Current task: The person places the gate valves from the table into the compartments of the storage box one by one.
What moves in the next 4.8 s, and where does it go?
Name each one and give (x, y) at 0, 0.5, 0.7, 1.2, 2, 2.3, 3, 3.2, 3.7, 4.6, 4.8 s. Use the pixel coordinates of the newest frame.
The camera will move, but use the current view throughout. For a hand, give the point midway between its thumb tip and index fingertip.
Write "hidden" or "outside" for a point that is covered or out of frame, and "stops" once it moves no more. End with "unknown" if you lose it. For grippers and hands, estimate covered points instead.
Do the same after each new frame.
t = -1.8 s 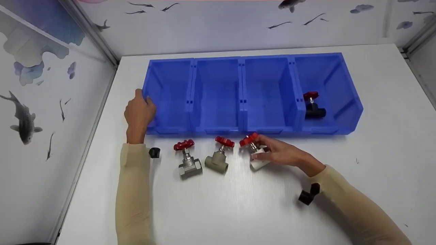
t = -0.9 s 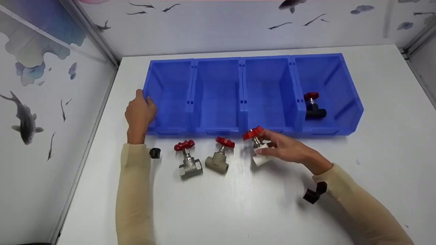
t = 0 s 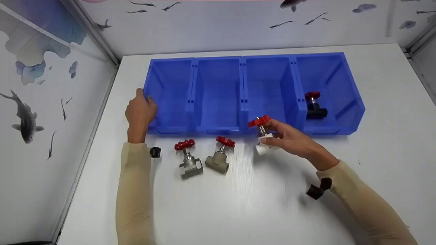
white gate valve with red handwheel: (264, 135) (265, 132) (265, 130) (266, 128) (267, 120) (268, 117) (268, 111) (268, 111) (267, 108) (266, 105) (266, 104)
right hand: (262, 135) (263, 131) (264, 128) (264, 126) (264, 117) (265, 115) (266, 109) (266, 108) (265, 108) stops

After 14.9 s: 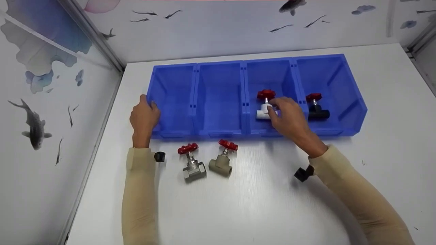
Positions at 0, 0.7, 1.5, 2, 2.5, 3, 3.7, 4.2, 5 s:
left hand: (155, 101) (155, 101) (155, 102) (155, 102) (155, 102) (155, 103) (153, 103) (155, 106) (168, 114)
right hand: (271, 108) (286, 100) (302, 102) (303, 102) (302, 103) (302, 102) (302, 102) (303, 97) (301, 97)

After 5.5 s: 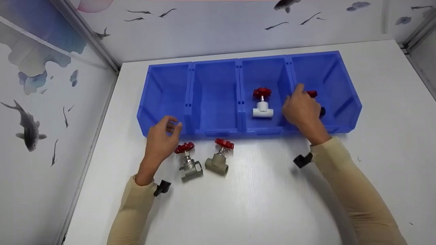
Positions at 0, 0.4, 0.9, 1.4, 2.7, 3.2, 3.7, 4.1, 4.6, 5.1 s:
beige gate valve with red handwheel: (220, 157) (220, 157) (220, 157) (220, 157) (221, 157) (220, 156) (218, 153) (218, 152) (217, 150) (216, 143)
left hand: (186, 125) (204, 137) (217, 147) (224, 151) (227, 154) (227, 156) (226, 153) (226, 153) (225, 148) (224, 140)

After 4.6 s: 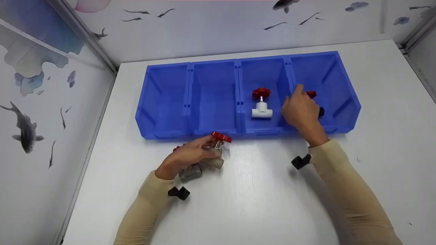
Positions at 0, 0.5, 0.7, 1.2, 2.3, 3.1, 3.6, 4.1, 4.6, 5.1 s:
beige gate valve with red handwheel: (216, 150) (215, 144) (216, 140) (216, 132) (216, 119) (219, 110) (220, 108) stops
left hand: (224, 149) (223, 141) (223, 138) (223, 131) (224, 117) (226, 109) (227, 107) stops

